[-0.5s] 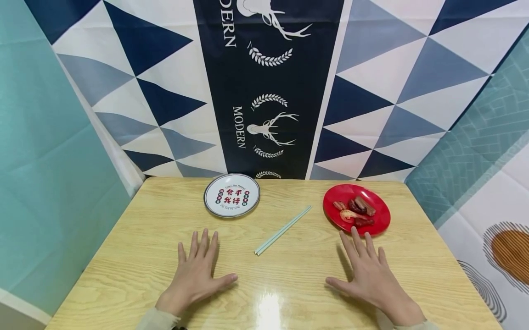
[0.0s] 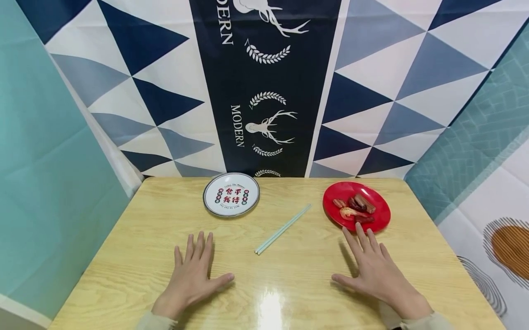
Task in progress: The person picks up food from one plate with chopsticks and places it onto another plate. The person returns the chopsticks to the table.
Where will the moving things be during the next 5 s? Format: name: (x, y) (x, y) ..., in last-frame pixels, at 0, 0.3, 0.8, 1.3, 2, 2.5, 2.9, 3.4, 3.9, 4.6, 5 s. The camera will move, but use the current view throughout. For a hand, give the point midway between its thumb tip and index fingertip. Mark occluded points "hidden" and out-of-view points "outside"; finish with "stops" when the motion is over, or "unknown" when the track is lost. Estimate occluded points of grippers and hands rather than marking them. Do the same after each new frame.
right hand: (346, 253) (343, 252) (337, 248) (327, 246) (314, 238) (297, 234) (287, 232) (280, 237) (281, 241) (278, 239) (274, 232)

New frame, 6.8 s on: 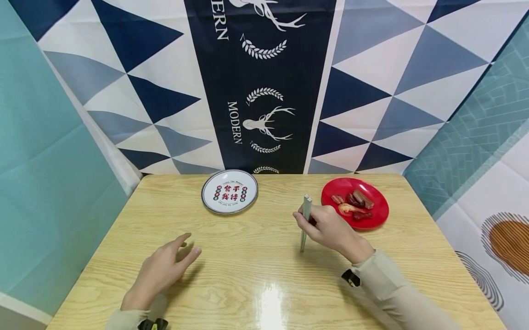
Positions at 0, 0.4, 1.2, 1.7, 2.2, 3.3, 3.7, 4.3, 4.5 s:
pair of pale green chopsticks: (305, 223) (306, 224) (315, 229) (337, 227) (358, 226) (382, 224) (387, 228) (394, 230) (394, 230)
left hand: (203, 241) (205, 240) (205, 235) (204, 227) (200, 217) (205, 209) (211, 208) (214, 206) (215, 206)
right hand: (306, 222) (310, 225) (320, 229) (336, 224) (359, 221) (382, 219) (388, 222) (397, 225) (396, 225)

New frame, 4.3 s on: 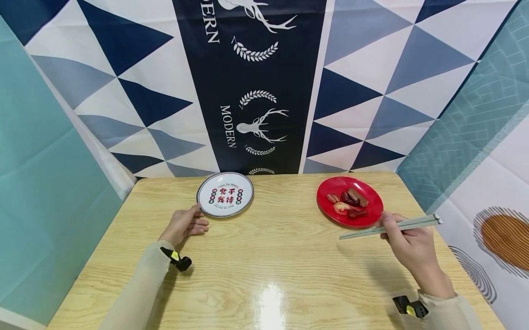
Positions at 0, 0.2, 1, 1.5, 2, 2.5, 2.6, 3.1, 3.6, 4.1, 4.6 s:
pair of pale green chopsticks: (389, 228) (389, 228) (383, 226) (381, 226) (387, 226) (395, 223) (397, 222) (406, 218) (413, 212) (414, 210) (410, 207)
right hand: (392, 224) (391, 224) (386, 222) (382, 224) (386, 224) (394, 219) (395, 218) (404, 213) (408, 210) (409, 207) (407, 204)

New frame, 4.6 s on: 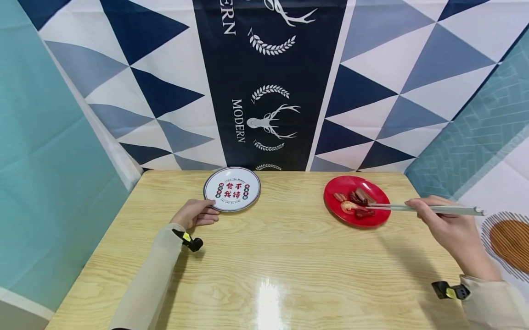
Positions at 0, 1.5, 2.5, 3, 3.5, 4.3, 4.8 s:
pair of pale green chopsticks: (422, 209) (398, 204) (397, 204) (392, 205) stops
right hand: (419, 206) (400, 201) (397, 203) stops

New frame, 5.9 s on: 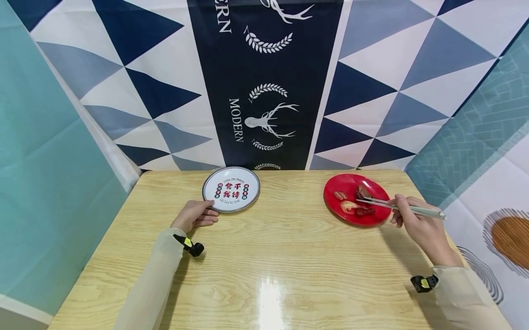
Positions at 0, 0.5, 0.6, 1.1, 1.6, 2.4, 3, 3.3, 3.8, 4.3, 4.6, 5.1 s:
pair of pale green chopsticks: (399, 207) (403, 208) (403, 208) (406, 210) (407, 207) (403, 204) (404, 203) (406, 203) (404, 202) (395, 198) (385, 197) (376, 193)
dark red piece of meat: (360, 194) (360, 194) (360, 194) (361, 197) (359, 200) (353, 199) (354, 196) (354, 195) (354, 195) (347, 192) (337, 191) (328, 187)
right hand: (401, 203) (403, 204) (404, 204) (406, 205) (407, 202) (401, 200) (402, 198) (404, 197) (403, 197) (396, 194) (386, 192) (377, 188)

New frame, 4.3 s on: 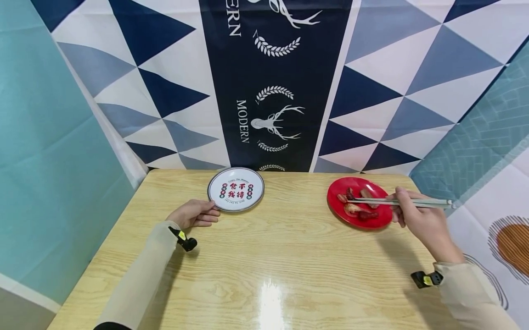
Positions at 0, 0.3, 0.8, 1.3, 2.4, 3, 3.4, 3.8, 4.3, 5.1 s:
pair of pale green chopsticks: (398, 202) (389, 200) (379, 196) (370, 191) (357, 183) (343, 182) (334, 181) (328, 181) (324, 180) (309, 182)
dark red piece of meat: (350, 194) (341, 194) (331, 189) (324, 185) (312, 177) (299, 176) (293, 177) (288, 177) (285, 177) (273, 181)
right hand: (400, 198) (390, 195) (381, 192) (372, 187) (358, 177) (345, 175) (337, 175) (331, 176) (326, 175) (311, 178)

